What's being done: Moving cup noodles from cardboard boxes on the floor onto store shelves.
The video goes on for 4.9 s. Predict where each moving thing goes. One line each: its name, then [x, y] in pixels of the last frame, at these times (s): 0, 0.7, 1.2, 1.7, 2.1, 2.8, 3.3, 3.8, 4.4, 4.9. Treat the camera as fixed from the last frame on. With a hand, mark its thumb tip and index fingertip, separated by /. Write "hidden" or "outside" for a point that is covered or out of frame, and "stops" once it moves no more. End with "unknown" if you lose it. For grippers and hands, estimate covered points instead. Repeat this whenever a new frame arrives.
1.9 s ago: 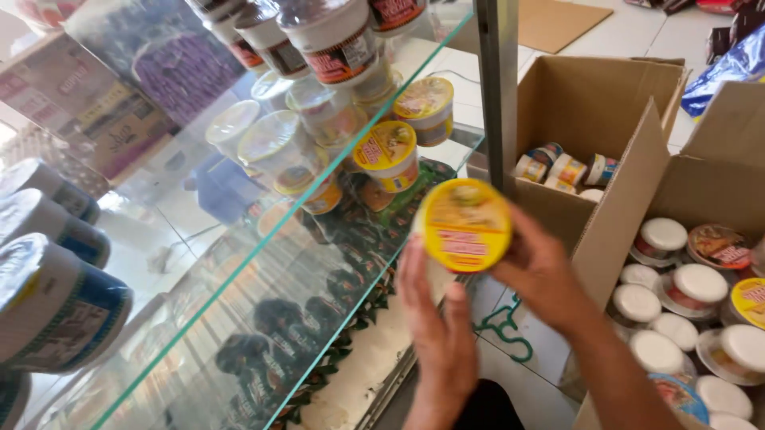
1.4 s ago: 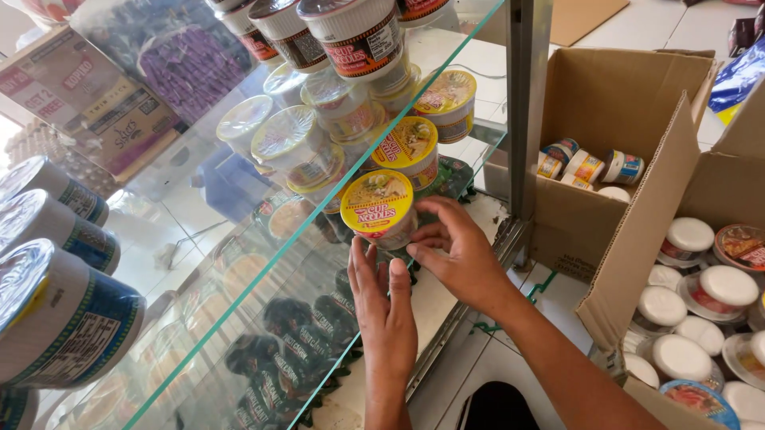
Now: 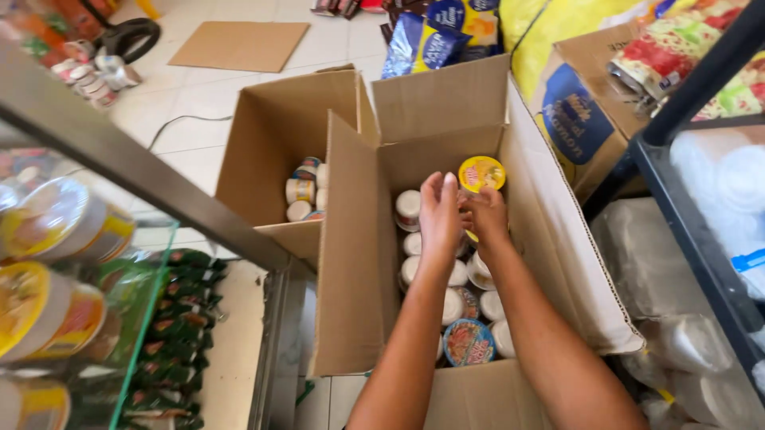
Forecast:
yellow-lidded noodle cup: [482, 177] [483, 191] [480, 206] [360, 238] [88, 255] [11, 223] [9, 217] [28, 203] stops
yellow-lidded noodle cup: [473, 234] [473, 234] [473, 234] [473, 234] [473, 234] [473, 234] [473, 234] [473, 234] [473, 234] [489, 225]
left hand: [450, 178]/[444, 173] [457, 185]/[459, 186] [479, 238]/[455, 218] [360, 307]/[305, 289] [156, 317]/[47, 309] [19, 276]/outside [12, 267]/outside [8, 275]/outside [443, 193]/[443, 192] [475, 221]/[479, 228]
right hand: [464, 199]/[472, 184] [481, 222]/[494, 199] [476, 220]/[486, 198] [375, 243]/[379, 208] [158, 282]/[134, 210] [85, 235]/[61, 173] [95, 248]/[57, 211] [134, 278]/[106, 247] [478, 198]/[481, 183] [490, 217]/[505, 215]

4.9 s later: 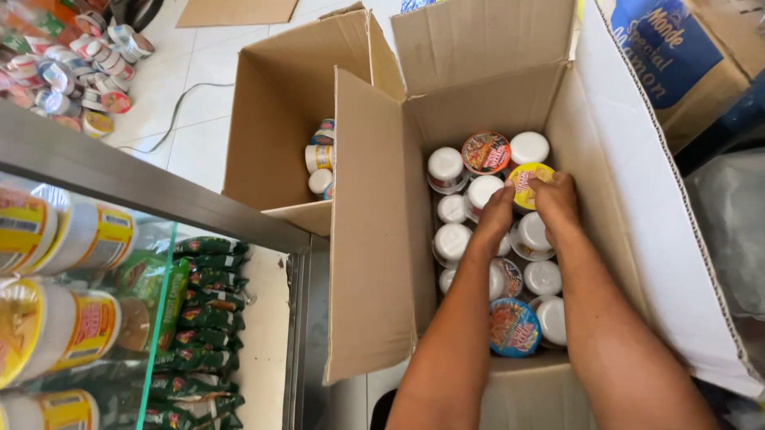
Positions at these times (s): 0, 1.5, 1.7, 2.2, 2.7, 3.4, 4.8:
yellow-lidded noodle cup: [530, 186] [70, 313] outside outside outside outside outside
yellow-lidded noodle cup: [533, 235] [533, 235] [533, 235] [533, 235] [533, 235] [533, 235] [522, 199]
left hand: [512, 182]/[517, 189] [92, 412]/outside outside outside outside [497, 258]/[491, 235] [466, 198]/[488, 189]
right hand: [531, 177]/[551, 172] [175, 260]/[160, 233] [8, 319]/outside outside outside [488, 204]/[482, 204] [545, 214]/[548, 178]

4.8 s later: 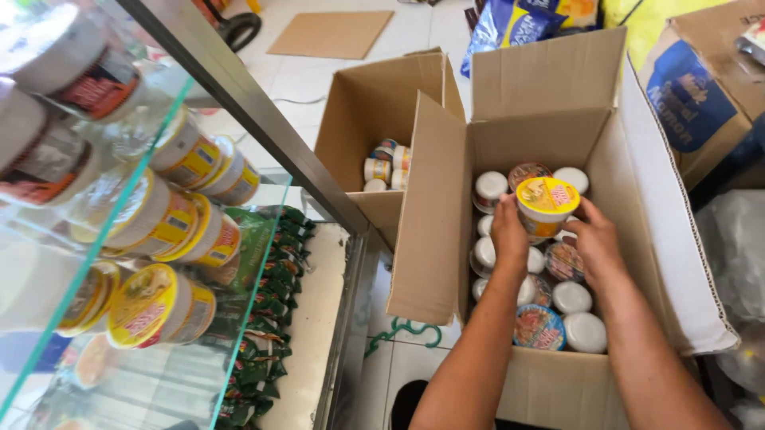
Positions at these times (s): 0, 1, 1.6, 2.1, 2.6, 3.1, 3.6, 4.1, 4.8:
yellow-lidded noodle cup: [546, 205] [90, 314] [63, 300] [65, 322] stops
blue-lidded noodle cup: [537, 328] [537, 328] [537, 328] [537, 328] [537, 328] [530, 322] [518, 268] [508, 239] [539, 251]
yellow-lidded noodle cup: [498, 282] [498, 282] [498, 282] [498, 282] [498, 282] [498, 282] [503, 287] [508, 291] [537, 258]
left hand: [501, 196]/[519, 194] [107, 367]/outside [54, 385]/[26, 365] [339, 327]/[330, 292] [516, 294]/[512, 292] [501, 315]/[497, 311] [491, 254]/[487, 260] [481, 228]/[478, 232] [496, 253]/[497, 244]
right hand: [564, 221]/[569, 193] [135, 340]/[105, 257] [122, 315]/[96, 262] [446, 255]/[432, 259] [542, 313]/[542, 310] [541, 308]/[539, 303] [517, 236]/[512, 263] [513, 315]/[511, 270] [552, 280]/[550, 232]

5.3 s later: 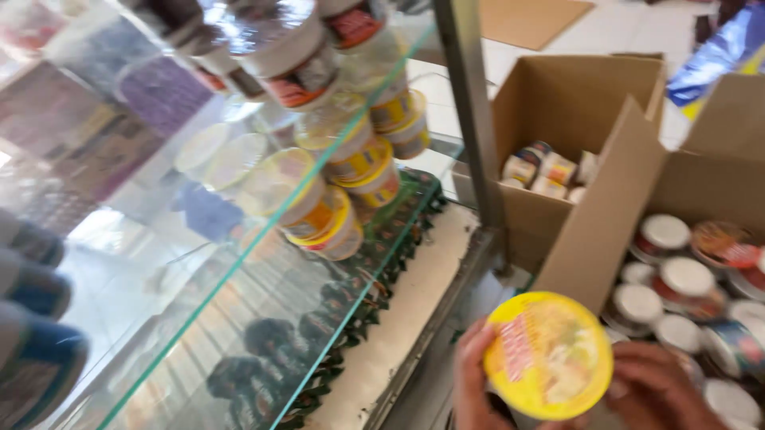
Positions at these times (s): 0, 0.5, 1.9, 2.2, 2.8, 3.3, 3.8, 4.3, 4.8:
yellow-lidded noodle cup: [547, 356] [256, 315] [198, 208] stops
yellow-lidded noodle cup: [599, 343] [599, 343] [599, 343] [599, 343] [599, 343] [628, 306] [731, 279] [719, 312] [617, 327]
left hand: [570, 403]/[485, 332] [304, 341]/[228, 317] [218, 262]/[216, 255] [212, 291]/[217, 273] [592, 380]/[608, 359] [581, 380]/[591, 372] [741, 363]/[694, 280] [724, 344]/[717, 285] [597, 358]/[554, 308]
right hand: [610, 386]/[622, 361] [307, 371]/[308, 354] [259, 275]/[260, 267] [306, 331]/[294, 314] [596, 326]/[599, 308] [632, 320]/[615, 295] outside/[734, 262] [740, 323]/[736, 309] unknown

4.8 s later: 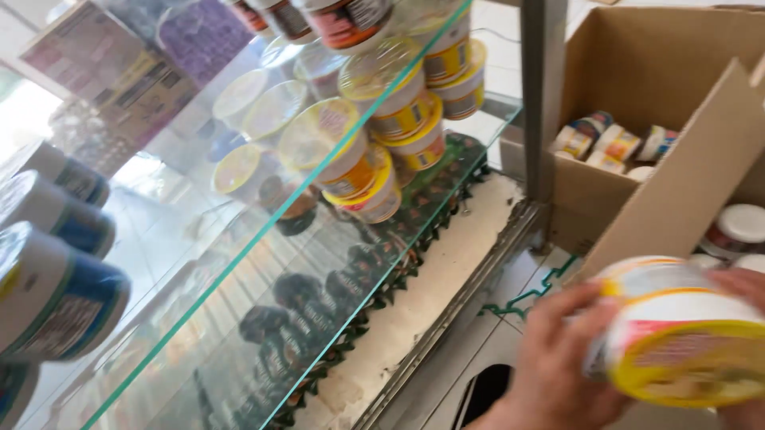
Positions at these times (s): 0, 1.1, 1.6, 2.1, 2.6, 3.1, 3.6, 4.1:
yellow-lidded noodle cup: [681, 334] [269, 191] [270, 186] [293, 185] stops
yellow-lidded noodle cup: [745, 428] [745, 428] [745, 428] [745, 428] [745, 428] outside [747, 338] [757, 306]
left hand: [644, 365]/[605, 306] [291, 222]/[268, 218] [286, 227]/[264, 204] [386, 263]/[380, 238] outside [678, 336]/[672, 335] [691, 334]/[686, 343] [718, 306]/[728, 297]

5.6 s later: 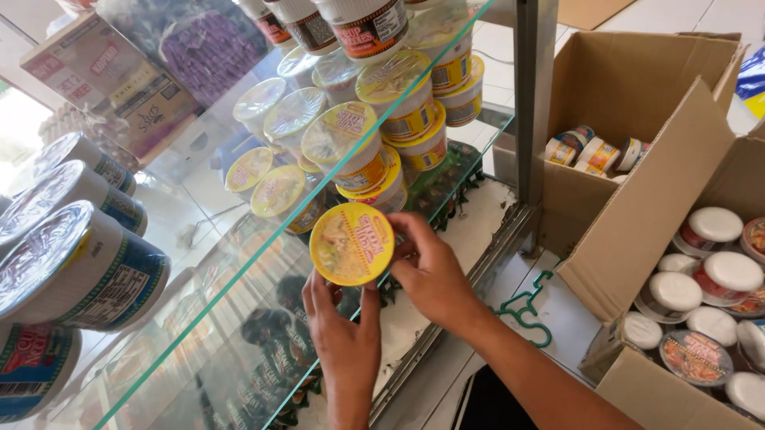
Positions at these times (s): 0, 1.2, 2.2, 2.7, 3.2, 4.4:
yellow-lidded noodle cup: [353, 245] [324, 231] [324, 231] [324, 231] [324, 231] hidden
white noodle cup: [671, 295] [671, 295] [671, 295] [671, 295] [671, 295] [687, 390]
left hand: [372, 285]/[325, 261] [367, 273]/[332, 260] outside/[664, 422] outside/[653, 419] outside/[647, 425] [704, 347]/[691, 337]
right hand: [390, 260]/[385, 224] [391, 266]/[395, 233] [616, 375]/[612, 336] [642, 392]/[654, 383] [643, 379]/[669, 344] [707, 372]/[713, 360]

